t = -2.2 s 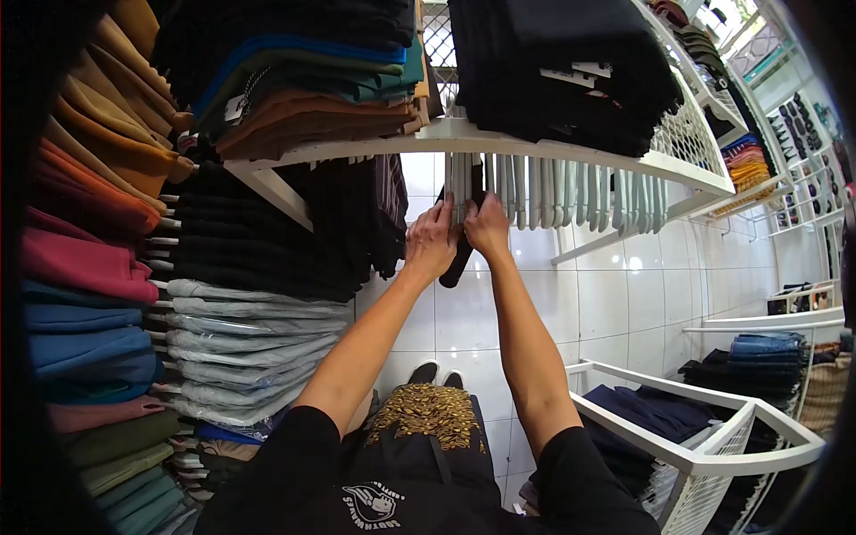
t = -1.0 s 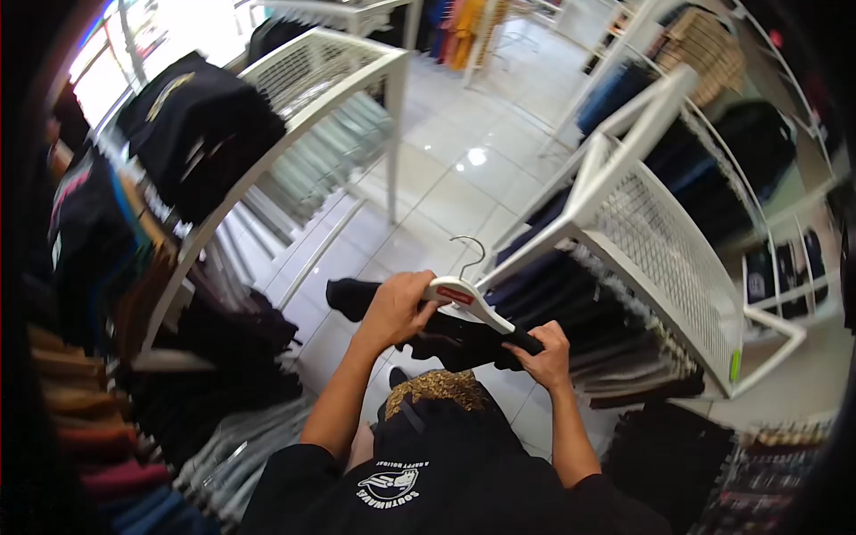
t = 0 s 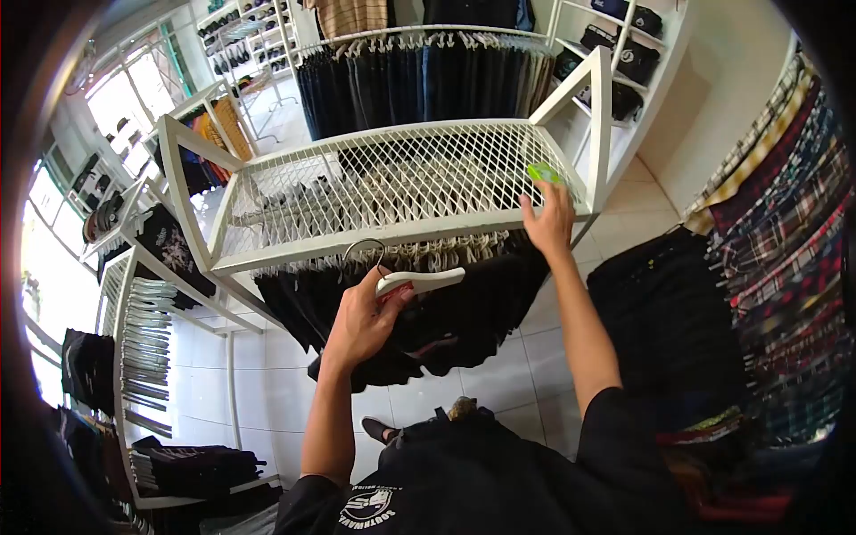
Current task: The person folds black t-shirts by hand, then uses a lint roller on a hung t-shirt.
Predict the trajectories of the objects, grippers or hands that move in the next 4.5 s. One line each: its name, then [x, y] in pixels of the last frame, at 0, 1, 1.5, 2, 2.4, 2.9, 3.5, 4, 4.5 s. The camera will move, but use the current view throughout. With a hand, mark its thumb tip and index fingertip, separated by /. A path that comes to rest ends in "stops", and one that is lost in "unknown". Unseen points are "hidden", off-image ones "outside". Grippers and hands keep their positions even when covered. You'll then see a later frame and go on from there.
black t-shirt with colorful print: [435, 334] [327, 369] [220, 426] [172, 425] [150, 396] [122, 327] [110, 282] [112, 294] [120, 306]
white hanger with red label: [404, 281] [260, 345] [180, 419] [138, 423] [123, 399] [108, 328] [111, 296] [115, 293] [125, 299]
green lint brush: [544, 175] [431, 249] [266, 311] [178, 332] [165, 285] [138, 248] [116, 248] [117, 253] [121, 263]
left hand: [411, 293]/[401, 285] [269, 345]/[265, 350] [184, 418]/[185, 422] [135, 419]/[143, 422] [123, 395]/[128, 400] [111, 323]/[110, 330] [114, 305]/[107, 288] [119, 308]/[111, 286] [130, 315]/[120, 293]
right hand: [524, 198]/[537, 183] [418, 257]/[439, 224] [256, 321]/[267, 282] [178, 346]/[173, 307] [161, 295]/[167, 267] [135, 253]/[140, 230] [118, 251]/[113, 235] [120, 261]/[114, 247] [124, 270]/[118, 256]

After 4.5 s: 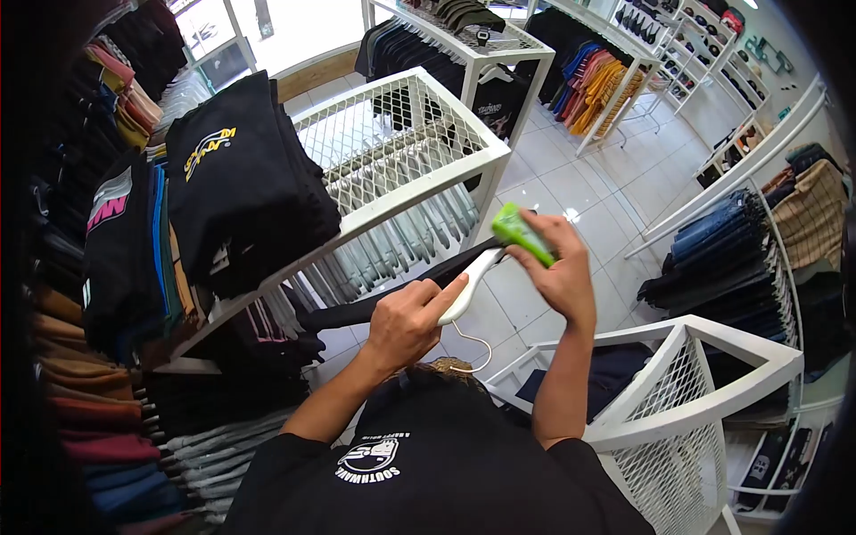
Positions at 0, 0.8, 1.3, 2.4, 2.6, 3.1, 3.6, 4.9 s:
black t-shirt with colorful print: [435, 274] [359, 449] [367, 525] outside outside outside outside [406, 525]
white hanger with red label: [461, 290] [391, 457] [386, 533] outside outside outside outside [395, 494]
green lint brush: [522, 234] [515, 365] [481, 515] [561, 485] outside [484, 523] [559, 482] outside
left hand: [437, 311]/[465, 276] [368, 466]/[390, 458] [365, 530]/[388, 534] outside outside/[389, 534] outside/[374, 533] outside [405, 512]/[403, 484]
right hand: [513, 252]/[526, 211] [503, 372]/[526, 344] [468, 520]/[490, 505] [551, 489]/[577, 477] outside [465, 520]/[504, 522] [543, 485]/[579, 476] outside/[438, 531]

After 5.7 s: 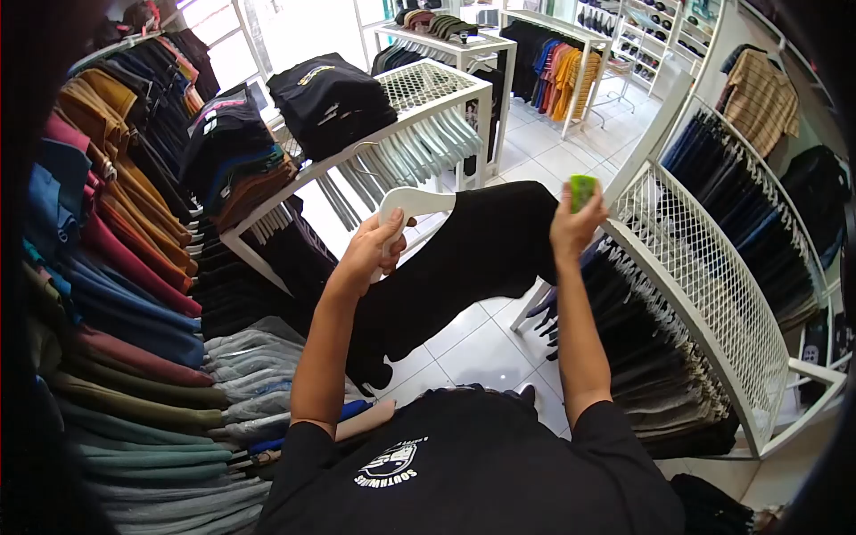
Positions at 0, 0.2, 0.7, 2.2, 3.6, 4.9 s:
black t-shirt with colorful print: [455, 267] [449, 280] [441, 303] [455, 305] [418, 265] [679, 418]
white hanger with red label: [404, 205] [409, 212] [414, 234] [416, 286] [410, 294] [689, 368]
green lint brush: [580, 193] [519, 213] [503, 231] [489, 238] [469, 243] [736, 431]
left hand: [401, 206]/[412, 226] [406, 212]/[417, 238] [413, 234]/[420, 258] [404, 294]/[407, 278] [390, 296]/[403, 277] [694, 368]/[680, 370]
right hand: [563, 185]/[598, 181] [499, 221]/[543, 185] [488, 245]/[524, 202] [478, 257]/[490, 217] [468, 261]/[471, 226] [722, 425]/[748, 422]

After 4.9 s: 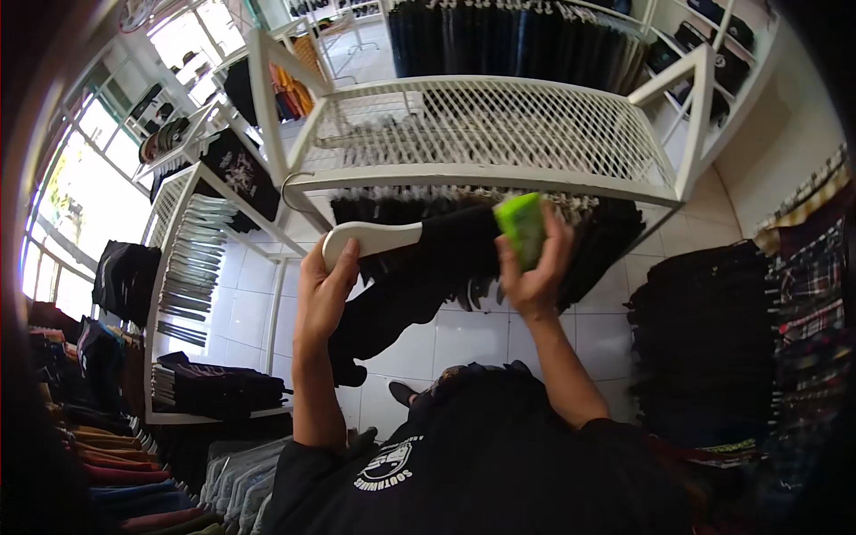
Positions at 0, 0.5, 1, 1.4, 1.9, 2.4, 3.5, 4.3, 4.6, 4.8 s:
black t-shirt with colorful print: [415, 284] [520, 282] [552, 288] [520, 298] [396, 339] [311, 372] [507, 245] [472, 137] stops
white hanger with red label: [358, 239] [487, 199] [531, 218] [490, 245] [327, 249] [242, 290] [511, 131] [477, 56] stops
green lint brush: [522, 229] [606, 230] [648, 161] stops
left hand: [353, 237]/[360, 247] [491, 202]/[489, 209] [538, 223]/[519, 223] [511, 263]/[484, 250] [349, 258]/[300, 258] [254, 332]/[247, 326] [415, 192]/[383, 183] [435, 63]/[411, 71] [435, 65]/[412, 75] [428, 62]/[412, 76]
right hand: [502, 239]/[546, 202] [592, 239]/[631, 207] [645, 165]/[666, 154] [613, 167]/[623, 147] [423, 305]/[427, 284] [352, 291]/[346, 263] [587, 188]/[600, 171] [518, 73]/[529, 74] [494, 66]/[503, 66] [487, 67]/[491, 60]

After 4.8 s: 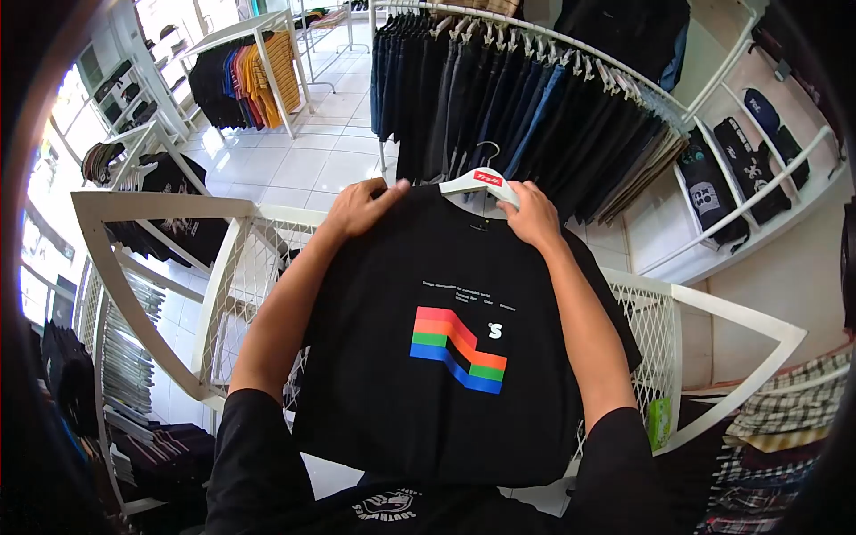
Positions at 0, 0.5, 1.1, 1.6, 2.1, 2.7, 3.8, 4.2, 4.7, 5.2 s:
black t-shirt with colorful print: [455, 345] [451, 347] [446, 346] [446, 347] [444, 349] [452, 350] [442, 360] [431, 411] [432, 470] [431, 504]
white hanger with red label: [486, 181] [481, 242] [462, 203] [458, 199] hidden hidden hidden hidden hidden hidden
left hand: [405, 191]/[377, 198] [396, 187]/[385, 196] [393, 182]/[385, 190] [390, 176]/[387, 185] [388, 175]/[381, 189] [387, 177]/[378, 187] [387, 369]/[379, 342] [392, 490]/[369, 488] [417, 525]/[398, 526] [392, 501]/[385, 494]
right hand: [501, 203]/[510, 186] [516, 255]/[521, 239] [469, 187]/[474, 177] [465, 192]/[461, 188] [452, 231]/[441, 226] [546, 251]/[554, 238] [537, 313]/[550, 302] [495, 477]/[502, 465] [437, 528]/[441, 520] outside

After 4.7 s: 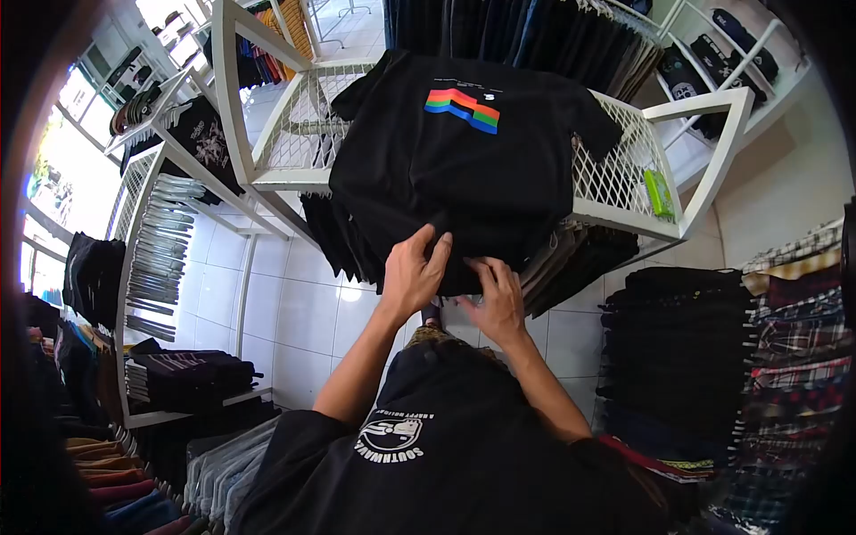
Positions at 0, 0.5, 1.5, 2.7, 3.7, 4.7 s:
black t-shirt with colorful print: [457, 160] [458, 163] [452, 119] [458, 120] [459, 125] [464, 132]
white hanger with red label: hidden hidden [419, 171] [432, 172] [450, 174] [477, 183]
left hand: [447, 233]/[427, 254] [422, 238]/[416, 199] [401, 168]/[413, 154] [400, 186]/[414, 162] [412, 173]/[418, 149] [411, 205]/[399, 186]
right hand: [468, 290]/[471, 261] [541, 234]/[530, 244] [436, 169]/[443, 155] [427, 178]/[445, 167] [448, 192]/[463, 178] [486, 279]/[498, 274]

